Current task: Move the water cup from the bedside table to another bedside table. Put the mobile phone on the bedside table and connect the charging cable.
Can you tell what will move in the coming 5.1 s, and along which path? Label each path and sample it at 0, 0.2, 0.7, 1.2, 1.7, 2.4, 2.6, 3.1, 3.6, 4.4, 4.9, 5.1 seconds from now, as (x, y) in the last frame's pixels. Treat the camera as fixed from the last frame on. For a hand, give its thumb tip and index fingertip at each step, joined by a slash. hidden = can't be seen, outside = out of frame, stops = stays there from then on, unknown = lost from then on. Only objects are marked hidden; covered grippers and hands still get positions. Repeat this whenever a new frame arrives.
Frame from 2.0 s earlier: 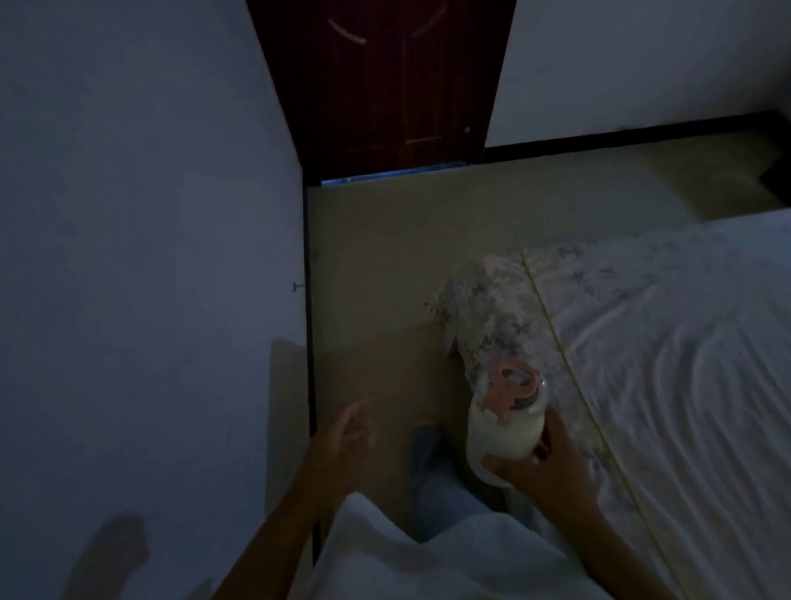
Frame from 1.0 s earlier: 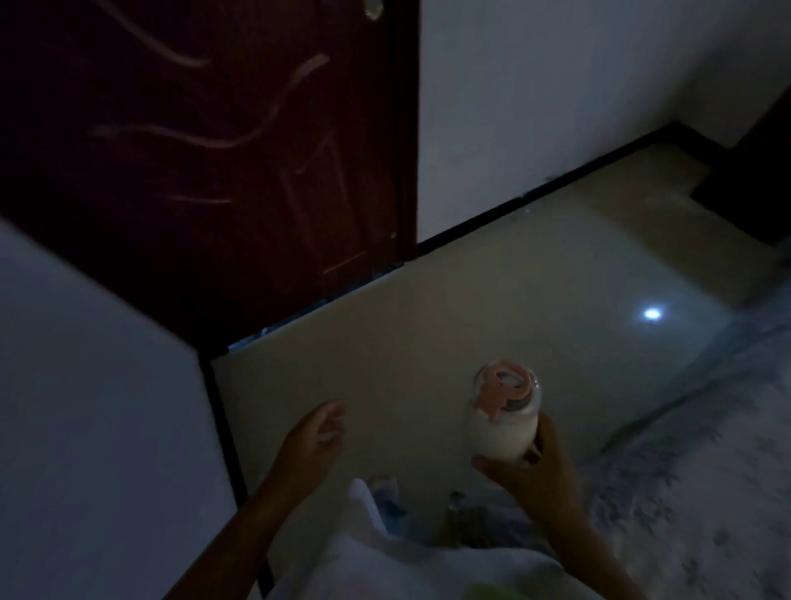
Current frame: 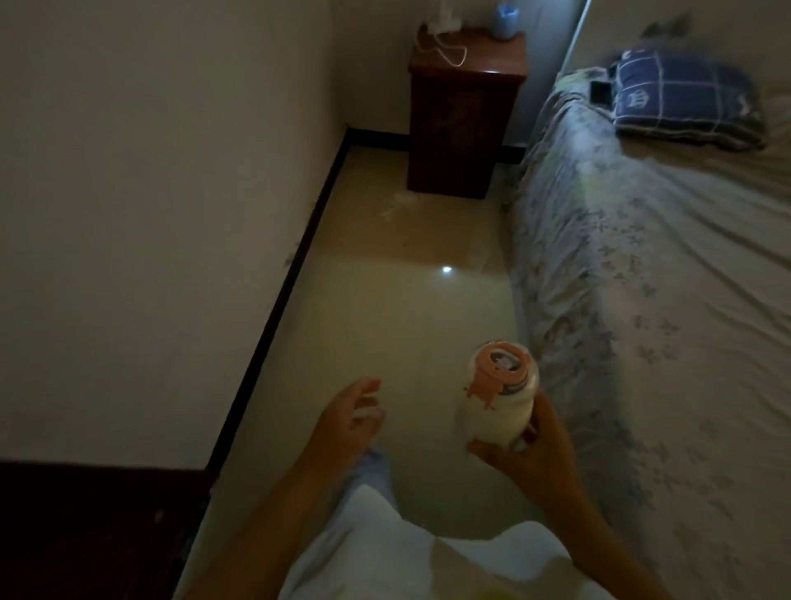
cream water bottle with pink lid: (499, 396) (483, 300) (464, 142) (506, 43) (510, 6) (484, 0) (482, 11) stops
black mobile phone in clear case: (601, 93) (601, 93) (601, 93) (601, 93) (601, 93) (601, 93) (601, 93) (601, 93) (601, 93) (596, 96) (555, 71) (508, 54)
left hand: (375, 408)/(377, 380) (372, 308)/(376, 288) (389, 140)/(391, 138) (422, 54)/(424, 46) (450, 21)/(453, 15) (459, 31)/(457, 29) (462, 37)/(454, 49) (462, 42)/(454, 54) (522, 55)/(522, 54) (531, 59)/(523, 57) (518, 37)/(513, 46) (480, 31)/(475, 39)
right hand: (458, 452)/(498, 385) (457, 338)/(486, 298) (437, 170)/(469, 151) (488, 62)/(513, 48) (495, 27)/(513, 12) (476, 16)/(488, 2) (472, 24)/(484, 14) (470, 27)/(484, 19) (562, 67)/(570, 76) (582, 102)/(607, 98) (542, 79)/(563, 75) (501, 62)/(518, 57)

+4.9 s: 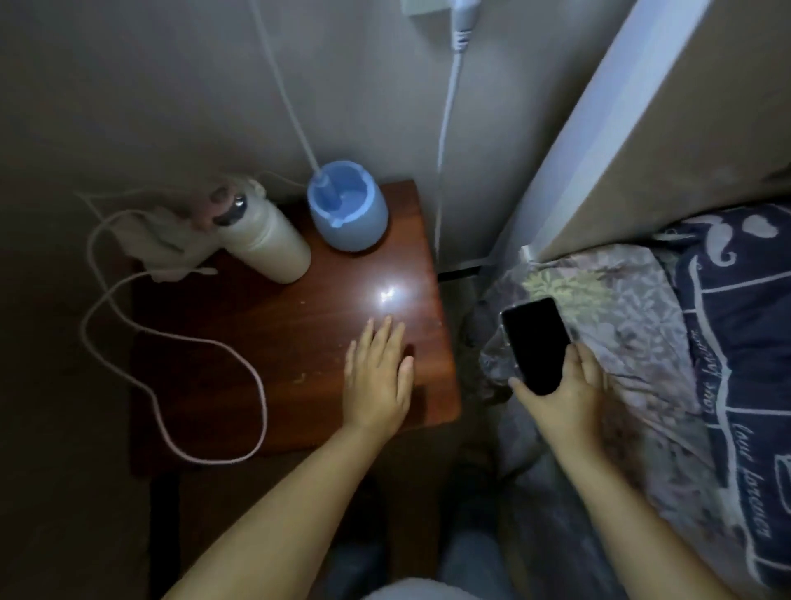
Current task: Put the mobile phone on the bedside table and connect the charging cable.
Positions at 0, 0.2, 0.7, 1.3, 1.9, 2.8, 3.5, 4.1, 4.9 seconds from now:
black mobile phone in clear case: (539, 348) (396, 348) (334, 324) (331, 339) (341, 344) (331, 377) (336, 378) (334, 379) (378, 328)
white charging cable: (192, 343) (192, 343) (229, 350) (242, 369) (220, 370) (220, 350) (199, 350) (187, 348) (184, 352)
left hand: (410, 355)/(400, 315) (276, 368)/(279, 336) (192, 287)/(200, 247) (204, 357)/(214, 362) (244, 400)/(252, 394) (253, 407)/(266, 402) (254, 396)/(267, 396) (265, 398)/(270, 405) (276, 378)/(273, 347)
right hand: (508, 386)/(564, 353) (381, 385)/(425, 337) (307, 364)/(360, 331) (326, 383)/(352, 333) (342, 401)/(305, 343) (317, 430)/(294, 351) (316, 431)/(297, 352) (317, 435)/(293, 354) (405, 382)/(344, 333)

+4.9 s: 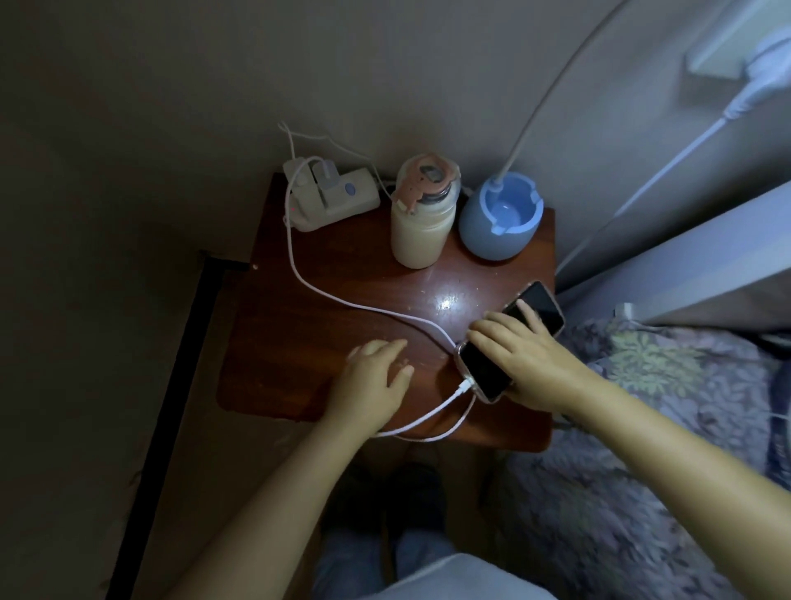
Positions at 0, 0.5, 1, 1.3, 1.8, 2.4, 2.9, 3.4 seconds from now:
black mobile phone in clear case: (509, 343) (507, 347) (511, 343) (532, 350) (517, 363) (496, 332) (500, 336) (529, 319)
left hand: (409, 360)/(404, 329) (431, 360)/(437, 324) (412, 369)/(412, 330) (391, 369)/(391, 347) (474, 358)/(453, 313) (390, 362)/(381, 331) (401, 351)/(388, 318) (437, 345)/(427, 295)
right hand: (513, 400)/(472, 337) (503, 368)/(536, 337) (463, 354)/(547, 356) (490, 383)/(576, 355) (471, 389)/(555, 368) (456, 364)/(530, 342) (461, 361)/(537, 337) (513, 393)/(545, 370)

